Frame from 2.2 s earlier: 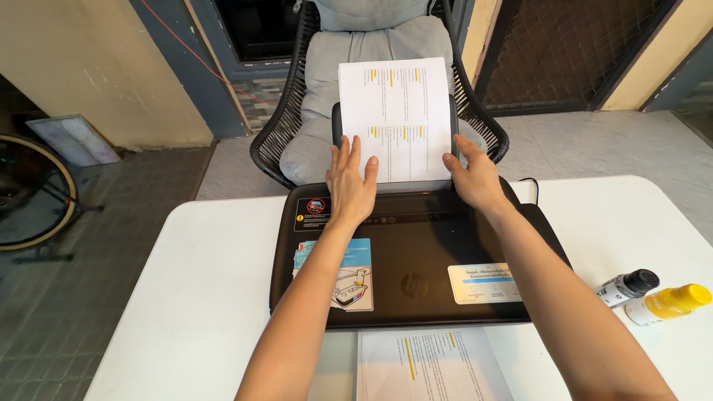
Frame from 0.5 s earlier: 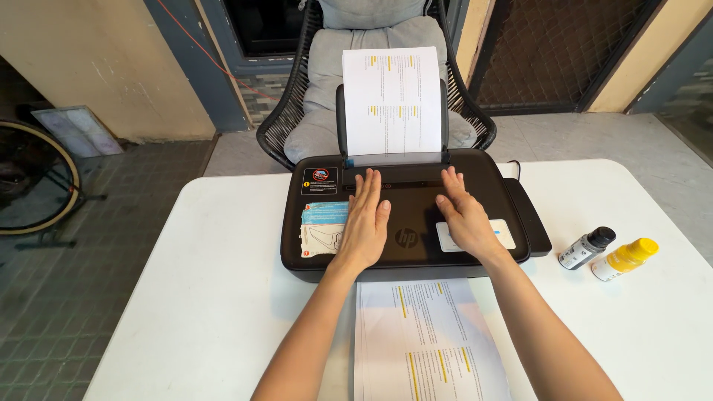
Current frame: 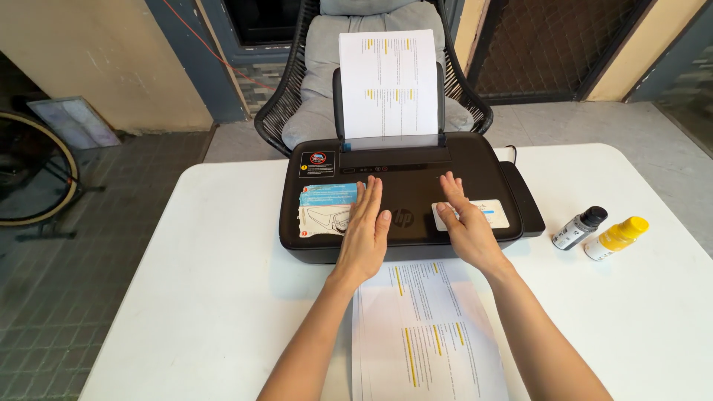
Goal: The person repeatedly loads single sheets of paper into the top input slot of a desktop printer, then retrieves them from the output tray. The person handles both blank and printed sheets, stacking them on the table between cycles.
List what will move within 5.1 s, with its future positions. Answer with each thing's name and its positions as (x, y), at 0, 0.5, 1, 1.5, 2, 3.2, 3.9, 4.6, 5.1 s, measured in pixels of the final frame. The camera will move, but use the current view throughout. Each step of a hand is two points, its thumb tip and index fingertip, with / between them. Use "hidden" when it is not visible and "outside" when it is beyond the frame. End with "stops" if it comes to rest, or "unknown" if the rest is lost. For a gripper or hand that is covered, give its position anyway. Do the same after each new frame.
printed sheet with yellow highlights: (423, 330) (423, 330) (423, 330) (423, 330) (424, 318) (432, 328) (439, 328) (434, 308) (425, 280)
left hand: (387, 210)/(377, 179) (386, 239)/(376, 205) (385, 277)/(378, 242) (384, 311)/(374, 279) (382, 320)/(360, 294) (363, 305)/(362, 298) (358, 299)/(347, 288) (356, 286)/(344, 275) (359, 274)/(362, 275)
right hand: (439, 207)/(442, 179) (447, 231)/(447, 201) (450, 269)/(447, 237) (446, 298)/(449, 268) (445, 315)/(459, 283) (477, 306)/(482, 304) (489, 303)/(492, 308) (492, 285)/(492, 287) (483, 263)/(483, 268)

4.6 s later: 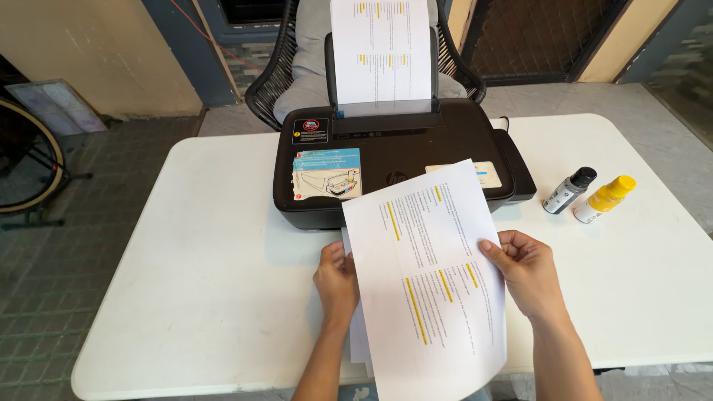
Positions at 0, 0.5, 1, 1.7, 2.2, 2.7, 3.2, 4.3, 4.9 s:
printed sheet with yellow highlights: (428, 278) (418, 250) (410, 208) (408, 106) (401, 53) (396, 10) (392, 29) (383, 61) (382, 56)
left hand: (351, 250)/(339, 240) (354, 235)/(357, 238) (352, 211)/(346, 202) (345, 125)/(341, 121) (336, 74)/(332, 75) (335, 26)/(336, 30) (337, 44)/(336, 48) (338, 87)/(331, 78) (367, 87)/(350, 71)
right hand: (483, 241)/(482, 244) (474, 221)/(474, 227) (469, 215)/(469, 201) (473, 116)/(471, 112) (460, 67)/(458, 71) (453, 19)/(450, 28) (445, 35)/(442, 42) (430, 88)/(435, 78) (423, 88)/(434, 77)

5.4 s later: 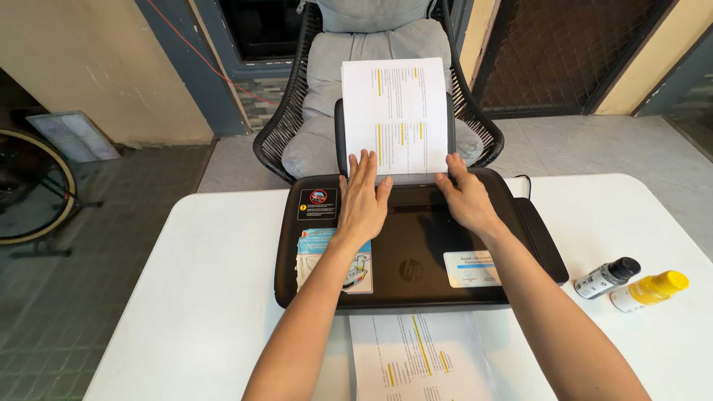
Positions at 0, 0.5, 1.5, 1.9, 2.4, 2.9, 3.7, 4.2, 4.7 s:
printed sheet with yellow highlights: (419, 360) (419, 360) (419, 360) (419, 360) (419, 360) (419, 360) (429, 368) (440, 378) (445, 381)
left hand: (389, 177)/(370, 153) (394, 202)/(375, 174) (409, 277)/(390, 240) (407, 309)/(389, 268) (408, 347)/(392, 304) (390, 366)/(367, 334) (375, 369)/(354, 345) (358, 365)/(348, 346) (365, 362)/(364, 365)
right hand: (439, 177)/(451, 156) (439, 200)/(448, 175) (444, 266)/(450, 234) (449, 297)/(455, 261) (451, 336)/(456, 296) (454, 367)/(467, 330) (485, 359)/(494, 350) (497, 366)/(502, 366) (504, 372)/(503, 378)

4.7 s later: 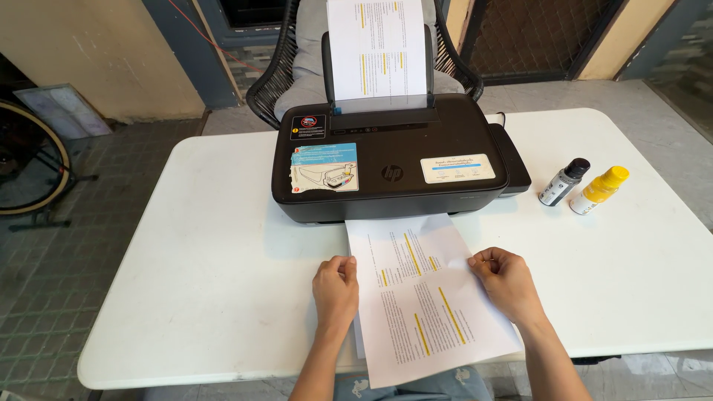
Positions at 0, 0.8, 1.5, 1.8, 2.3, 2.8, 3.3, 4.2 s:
printed sheet with yellow highlights: (426, 294) (415, 262) (402, 146) (399, 102) (395, 60) (390, 15) (388, 11) (379, 25)
left hand: (352, 262)/(352, 267) (351, 264)/(348, 256) (342, 160)/(338, 157) (340, 119)/(336, 119) (338, 74)/(336, 74) (334, 32)/(330, 32) (336, 24)/(334, 24) (329, 44)/(327, 45)
right hand: (471, 263)/(471, 269) (480, 244)/(480, 246) (465, 152)/(467, 146) (465, 110)/(465, 106) (455, 73)/(454, 71) (449, 29)/(449, 30) (443, 22)/(443, 25) (433, 34)/(433, 35)

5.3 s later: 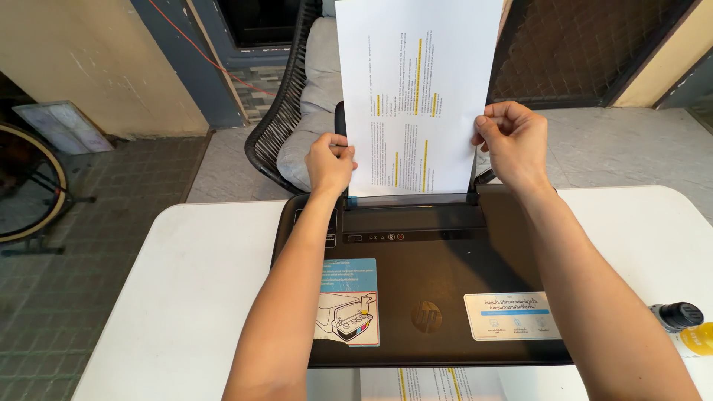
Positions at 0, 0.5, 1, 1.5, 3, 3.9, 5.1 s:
printed sheet with yellow highlights: (414, 107) (421, 109) (413, 124) (408, 126) (407, 133) stops
left hand: (350, 149)/(347, 145) (356, 163)/(355, 161) (351, 170)/(347, 167) (353, 161)/(348, 155) (403, 215)/(377, 178) (407, 294)/(383, 248) outside/(391, 349)
right hand: (480, 119)/(477, 120) (485, 116)/(484, 119) (474, 142)/(472, 140) (459, 152)/(469, 138) (453, 202)/(467, 171) (463, 274)/(475, 233) (483, 388)/(491, 340)

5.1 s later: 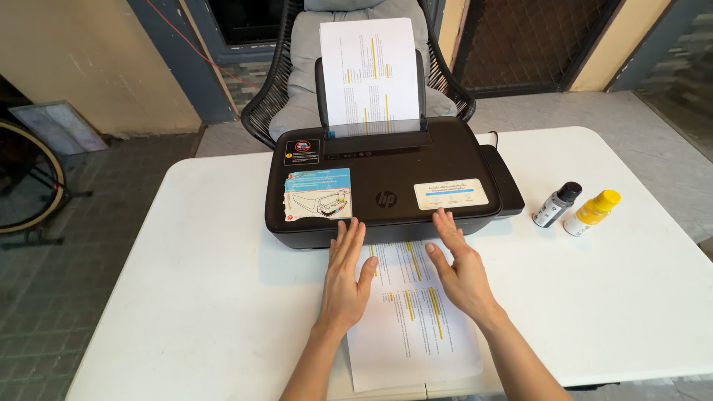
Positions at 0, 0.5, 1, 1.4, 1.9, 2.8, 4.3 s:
printed sheet with yellow highlights: (411, 310) (411, 310) (405, 306) (411, 308) (409, 310) (399, 227) (393, 116)
left hand: (375, 258)/(360, 224) (369, 280)/(363, 263) (366, 289)/(343, 270) (354, 290)/(345, 279) (348, 291)/(347, 299) (345, 245)/(332, 229) (331, 118)/(328, 121)
right hand: (428, 246)/(434, 215) (427, 273)/(430, 248) (425, 284)/(435, 263) (443, 288)/(451, 263) (459, 300)/(465, 300) (460, 246)/(465, 228) (446, 110)/(444, 112)

